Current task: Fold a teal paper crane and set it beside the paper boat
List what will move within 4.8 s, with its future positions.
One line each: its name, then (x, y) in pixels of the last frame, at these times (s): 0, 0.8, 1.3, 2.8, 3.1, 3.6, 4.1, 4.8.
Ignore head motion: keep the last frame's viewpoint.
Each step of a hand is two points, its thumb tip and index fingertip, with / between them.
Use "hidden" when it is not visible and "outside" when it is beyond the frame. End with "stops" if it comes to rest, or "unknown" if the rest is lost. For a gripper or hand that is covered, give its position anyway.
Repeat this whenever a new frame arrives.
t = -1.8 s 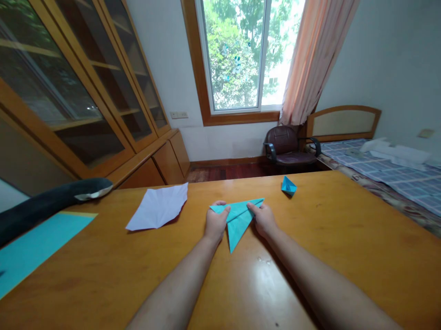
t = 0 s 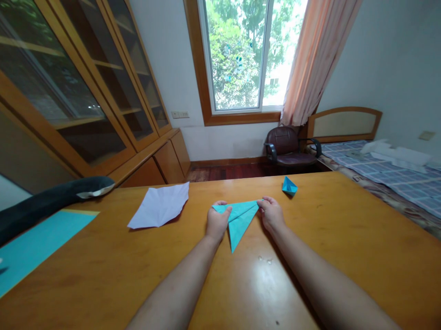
left hand: (231, 207)/(226, 204) (230, 204)/(224, 208) (243, 216)/(243, 208) (241, 215)/(237, 210) (245, 217)/(243, 213) (240, 211)/(237, 205) (235, 210)/(233, 203) (230, 210)/(228, 203)
right hand: (257, 201)/(264, 198) (244, 206)/(246, 206) (248, 203)/(250, 207) (245, 218)/(241, 207) (244, 219)/(241, 212) (251, 217)/(242, 204) (251, 216)/(247, 207) (254, 211)/(253, 203)

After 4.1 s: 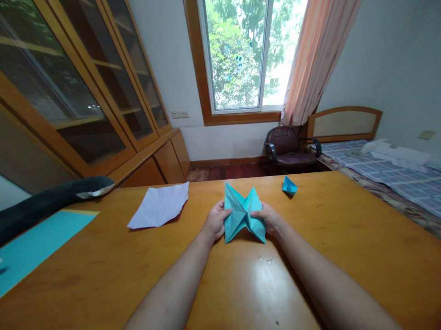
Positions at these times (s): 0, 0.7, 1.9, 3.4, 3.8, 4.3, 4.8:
teal origami paper: (245, 215) (241, 213) (242, 213) (248, 210) (250, 212) (249, 212) (241, 207)
left hand: (235, 210)/(233, 203) (230, 210)/(227, 203) (233, 219)/(220, 198) (246, 230)/(237, 198) (246, 227)/(241, 201) (241, 223)/(242, 202) (238, 220)/(240, 201)
right hand: (251, 216)/(246, 207) (253, 211)/(253, 202) (255, 213)/(255, 206) (263, 210)/(256, 204) (262, 211)/(256, 206) (256, 199)/(257, 200) (251, 206)/(249, 205)

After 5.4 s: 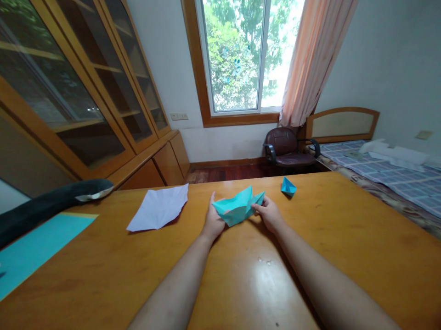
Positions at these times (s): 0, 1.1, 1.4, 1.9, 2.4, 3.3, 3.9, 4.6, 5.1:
left hand: (231, 210)/(218, 193) (229, 204)/(222, 202) (231, 206)/(226, 205) (232, 208)/(229, 205) (231, 208)/(229, 205) (233, 208)/(228, 211) (232, 212)/(233, 208) (232, 206)/(219, 197) (232, 206)/(220, 200)
right hand: (251, 205)/(253, 201) (247, 207)/(250, 203) (242, 207)/(248, 203) (248, 207)/(251, 204) (249, 205)/(251, 206) (247, 204)/(252, 208) (249, 204)/(255, 208) (246, 206)/(250, 209) (245, 206)/(251, 210)

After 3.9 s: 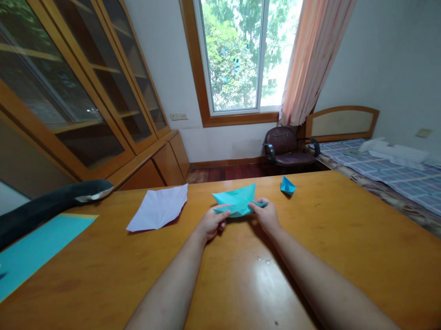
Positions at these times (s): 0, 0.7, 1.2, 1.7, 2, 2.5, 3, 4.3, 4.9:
left hand: (231, 212)/(232, 207) (231, 206)/(218, 196) (231, 206)/(220, 200) (234, 208)/(224, 202) (231, 205)/(224, 205) (228, 206)/(223, 206) (235, 216)/(230, 205) (222, 202)/(217, 196) (229, 210)/(230, 203)
right hand: (249, 203)/(254, 207) (245, 206)/(249, 209) (245, 206)/(250, 209) (245, 207)/(248, 208) (250, 204)/(253, 206) (248, 206)/(250, 207) (252, 204)/(254, 203) (254, 201)/(258, 190) (243, 213)/(241, 212)

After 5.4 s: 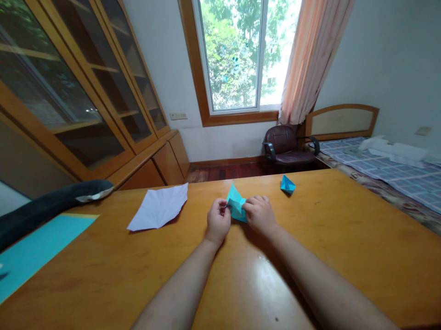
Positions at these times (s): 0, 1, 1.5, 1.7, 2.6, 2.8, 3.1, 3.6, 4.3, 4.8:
left hand: (229, 208)/(228, 204) (228, 206)/(224, 204) (232, 207)/(229, 204) (230, 206)/(228, 202) (228, 207)/(224, 201) (228, 209)/(225, 200) (224, 206)/(224, 200) (225, 206)/(223, 198) (234, 217)/(230, 206) (240, 220)/(236, 219)
right hand: (246, 210)/(245, 213) (237, 215)/(241, 216) (242, 210)/(240, 213) (245, 207)/(241, 209) (242, 213)/(241, 220) (243, 213)/(241, 221) (242, 214)/(240, 221) (245, 213)/(243, 219) (243, 215)/(240, 219) (241, 217)/(239, 198)

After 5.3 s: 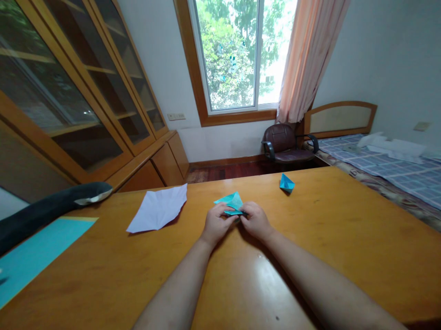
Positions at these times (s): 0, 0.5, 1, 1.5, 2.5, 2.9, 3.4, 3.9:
teal origami paper: (232, 204) (238, 201) (241, 201) (234, 198) (242, 213) (244, 225) (247, 226) hidden
left hand: (238, 216)/(236, 214) (229, 207)/(217, 195) (238, 212)/(237, 210) (244, 220)/(248, 214) (240, 216)/(231, 195) (238, 225)/(234, 222) (232, 221)/(228, 219) (237, 214)/(230, 196)
right hand: (242, 215)/(238, 216) (245, 208)/(243, 208) (241, 208)/(242, 210) (241, 207)/(238, 210) (241, 204)/(241, 212) (237, 222)/(242, 227) (236, 225)/(244, 227) unknown

